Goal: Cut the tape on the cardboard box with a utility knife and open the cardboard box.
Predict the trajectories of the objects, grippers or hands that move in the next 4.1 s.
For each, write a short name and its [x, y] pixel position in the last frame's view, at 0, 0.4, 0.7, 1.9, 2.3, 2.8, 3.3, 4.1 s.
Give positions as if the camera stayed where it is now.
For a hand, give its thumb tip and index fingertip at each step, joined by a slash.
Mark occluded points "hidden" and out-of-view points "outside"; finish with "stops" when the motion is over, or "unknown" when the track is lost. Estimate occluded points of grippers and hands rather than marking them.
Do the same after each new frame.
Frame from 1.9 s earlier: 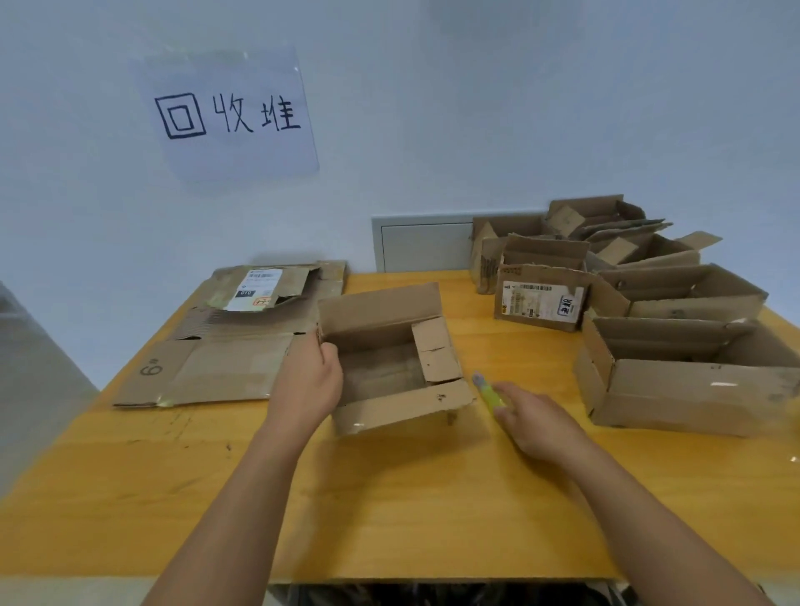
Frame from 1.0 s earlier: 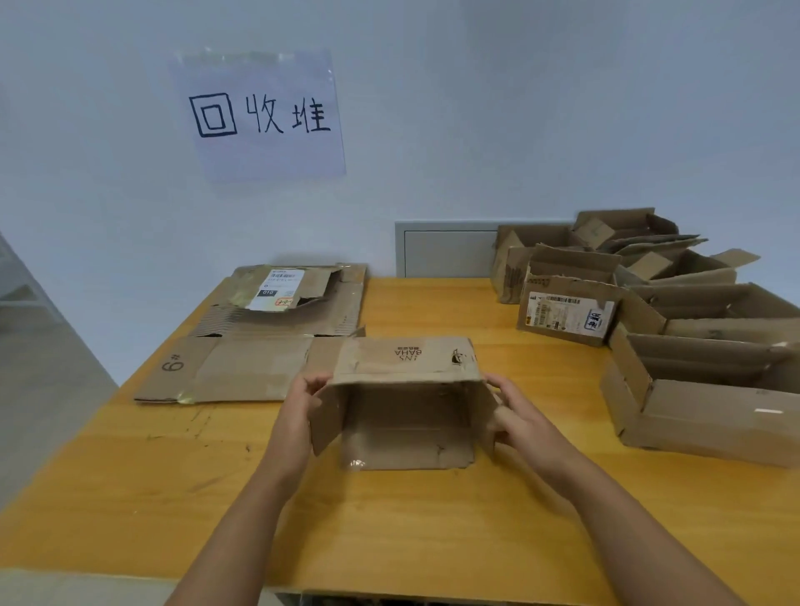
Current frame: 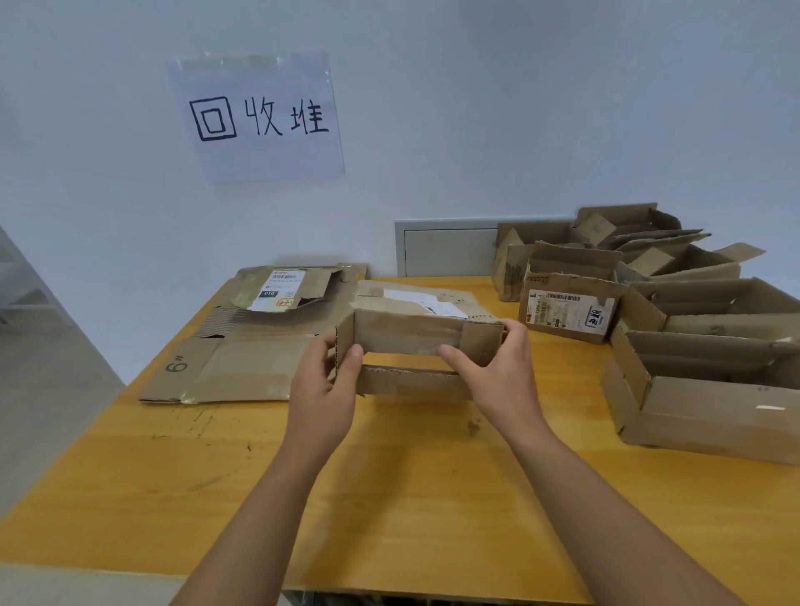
small cardboard box with torn white label: [416, 335] [405, 341] [410, 335] [378, 357] [362, 357] [381, 402] [387, 456] [383, 458]
left hand: [353, 345]/[359, 335] [339, 366]/[329, 310] [348, 367]/[355, 337] [297, 335]/[319, 329] [318, 365]/[329, 358] [312, 416]/[291, 383] [370, 451]/[369, 409] [399, 479]/[367, 410]
right hand: [443, 345]/[495, 316] [489, 347]/[482, 309] [455, 355]/[487, 295] [443, 373]/[425, 349] [422, 384]/[418, 344] [445, 384]/[469, 371] [428, 434]/[430, 395] [404, 439]/[421, 395]

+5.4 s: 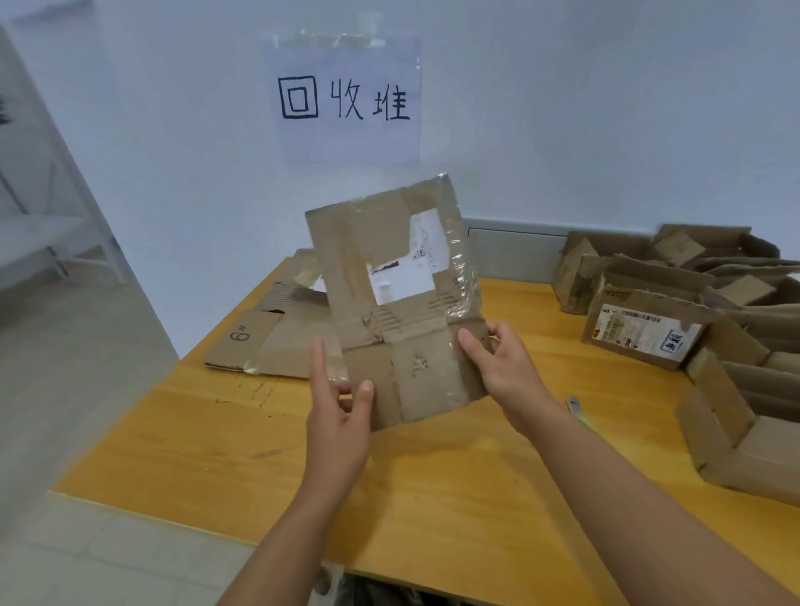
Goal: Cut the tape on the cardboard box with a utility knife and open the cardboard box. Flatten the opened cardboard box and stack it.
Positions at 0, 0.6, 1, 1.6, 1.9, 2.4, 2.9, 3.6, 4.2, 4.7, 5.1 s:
small cardboard box with torn white label: [400, 300] [349, 267] [345, 278] [344, 286] [345, 286] [342, 279] stops
long taped cardboard box: [748, 431] [748, 431] [748, 431] [748, 431] [748, 431] [748, 431] [748, 431] [748, 431] [760, 430] [693, 400] [563, 373]
left hand: [368, 376]/[316, 333] [306, 307]/[314, 280] [299, 302]/[308, 282] [349, 310]/[336, 288] [349, 312]/[341, 290] [365, 289]/[356, 268] [495, 314]/[476, 286] outside/[777, 348] outside/[768, 379] [711, 414]/[637, 332] [565, 385]/[521, 330]
right hand: [458, 332]/[467, 337] [380, 305]/[389, 274] [356, 302]/[363, 296] [356, 307]/[367, 282] [357, 307]/[368, 287] [398, 294]/[405, 266] [517, 314]/[529, 277] outside outside outside [649, 443]/[691, 364]

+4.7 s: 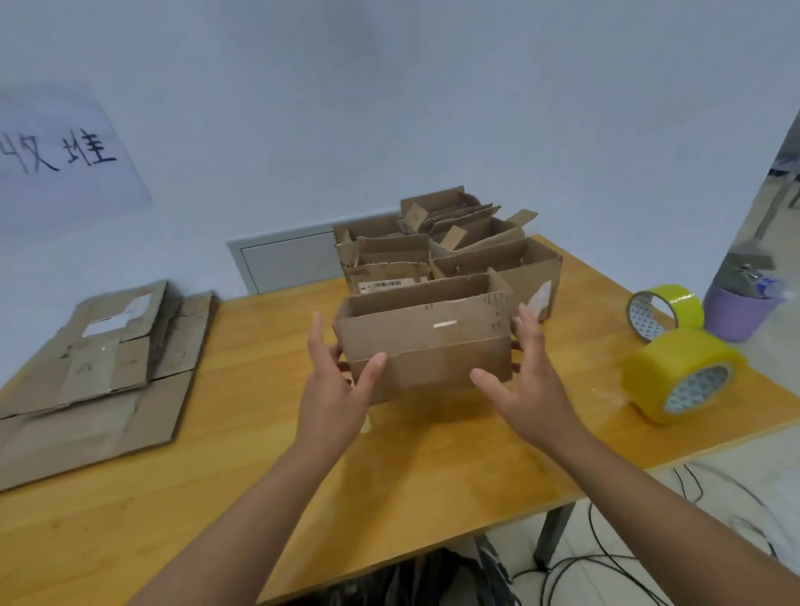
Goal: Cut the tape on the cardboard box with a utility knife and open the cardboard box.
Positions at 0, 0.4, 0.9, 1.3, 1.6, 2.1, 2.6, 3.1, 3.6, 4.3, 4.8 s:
yellow-green utility knife: [366, 422] [366, 422] [363, 416] [360, 411] [358, 407] [316, 372] [264, 330] [240, 356] [237, 359] [242, 367] [238, 369]
long taped cardboard box: [428, 340] [314, 359] [222, 375] [218, 367] [230, 370] [233, 377] [252, 394] [248, 405] [252, 405] [248, 406] [235, 388]
left hand: [382, 355]/[314, 309] [226, 384]/[207, 344] [146, 386]/[97, 355] [173, 350]/[75, 303] [191, 349]/[105, 310] [189, 354]/[110, 313] [203, 371]/[142, 327] [202, 378]/[175, 319] [205, 381]/[175, 320] [212, 410]/[144, 339] [212, 419]/[173, 373]
right hand: [469, 369]/[515, 300] [343, 399]/[376, 318] [259, 366]/[283, 354] [259, 369]/[282, 394] [340, 385]/[361, 384] [349, 392]/[346, 389] [225, 380]/[258, 317] [184, 371]/[215, 347] [212, 360]/[217, 329] [214, 365]/[221, 341] [212, 365]/[217, 350]

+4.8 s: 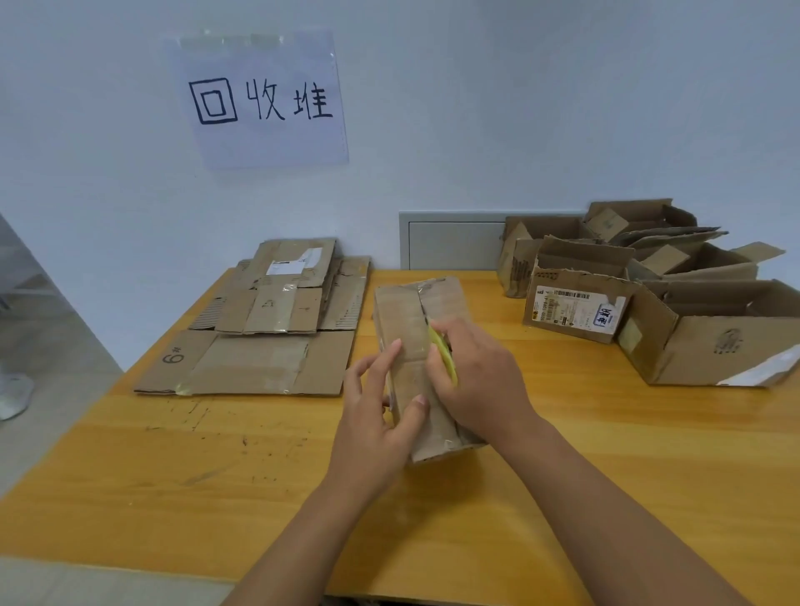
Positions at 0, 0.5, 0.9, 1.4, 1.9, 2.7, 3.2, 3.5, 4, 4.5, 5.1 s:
yellow-green utility knife: [442, 352] [448, 378] [473, 407] [516, 382] [524, 350] [515, 331] [527, 363] [531, 361] [537, 372] [541, 377] [553, 392]
long taped cardboard box: [425, 369] [411, 359] [415, 364] [431, 371] [439, 365] [434, 337] [440, 390] [442, 385] [437, 383] stops
left hand: [424, 400]/[403, 345] [403, 364]/[374, 318] [401, 356]/[370, 316] [421, 361]/[387, 330] [436, 385]/[419, 350] [402, 350]/[381, 320] [399, 376]/[388, 352] [467, 378]/[455, 381] [472, 366]/[469, 363] [521, 393]/[489, 364] [475, 368]/[470, 374]
right hand: [433, 344]/[430, 329] [435, 379]/[434, 367] [458, 405]/[453, 398] [500, 374]/[488, 342] [495, 355]/[519, 324] [496, 343]/[515, 306] [503, 372]/[523, 335] [504, 369]/[527, 332] [501, 387]/[525, 340] [517, 396]/[526, 349] [548, 397]/[531, 366]

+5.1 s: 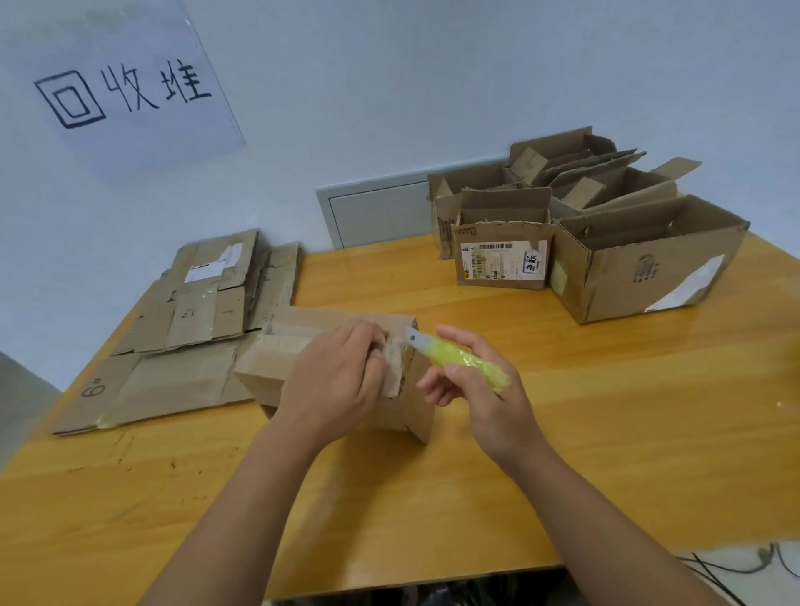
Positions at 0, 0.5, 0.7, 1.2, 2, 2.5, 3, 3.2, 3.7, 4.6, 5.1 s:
yellow-green utility knife: [456, 359] [451, 366] [457, 377] [422, 326] [422, 311] [436, 391] [472, 335] [459, 342] [443, 334] [438, 337] [427, 350]
long taped cardboard box: [338, 371] [335, 373] [333, 373] [343, 371] [343, 400] [322, 407] [330, 395] [334, 390] [323, 388] [327, 397] [328, 376]
left hand: [378, 347]/[380, 354] [377, 348]/[380, 351] [381, 345]/[380, 346] [384, 371]/[384, 350] [326, 366]/[321, 304] [371, 380]/[382, 325] [366, 362]/[382, 329] [367, 364]/[381, 335] [355, 365]/[374, 336] [363, 320]/[354, 302] [376, 363]/[368, 323]
right hand: [450, 365]/[433, 335] [444, 369]/[423, 353] [454, 380]/[424, 365] [387, 349]/[400, 302] [383, 329]/[415, 292] [403, 407]/[417, 367] [462, 329]/[449, 355] [448, 333]/[445, 326] [432, 323]/[430, 324] [429, 337]/[419, 312] [411, 360]/[403, 324]

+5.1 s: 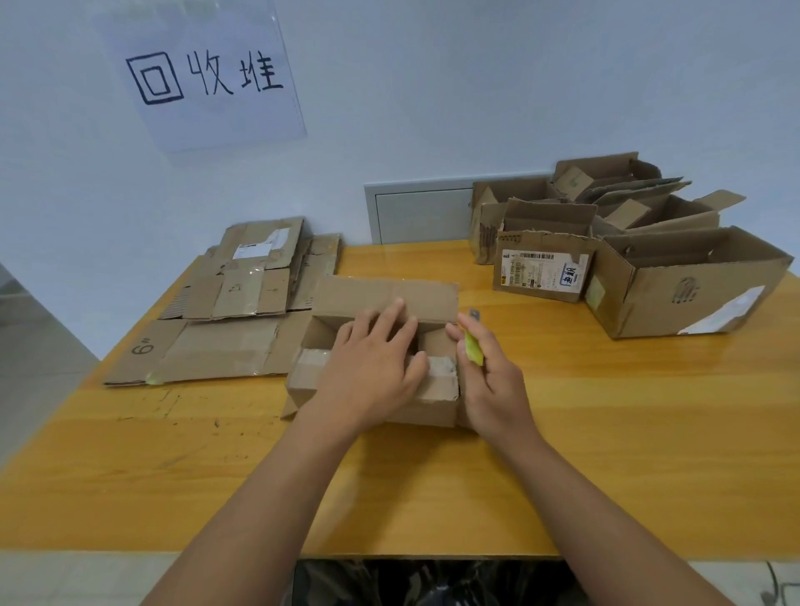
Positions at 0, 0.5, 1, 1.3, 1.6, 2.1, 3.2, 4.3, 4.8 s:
yellow-green utility knife: [474, 342] [515, 356] [494, 359] [491, 364] [491, 366] [511, 323] [496, 312] [545, 347] [576, 382]
long taped cardboard box: [378, 356] [383, 359] [388, 359] [387, 356] [387, 356] [392, 353] [406, 377] [434, 395] [445, 398]
left hand: [425, 349]/[418, 312] [452, 394]/[446, 348] [451, 382]/[441, 352] [451, 382]/[440, 352] [454, 384]/[440, 353] [453, 393]/[442, 352] [395, 362]/[412, 325] [459, 348]/[478, 328] [491, 364]/[491, 337]
right hand: [458, 350]/[453, 316] [501, 353]/[490, 345] [495, 359]/[486, 347] [493, 365]/[484, 353] [496, 369]/[486, 358] [509, 327]/[498, 299] [482, 314]/[477, 293] [531, 350]/[538, 326] [589, 358]/[565, 383]

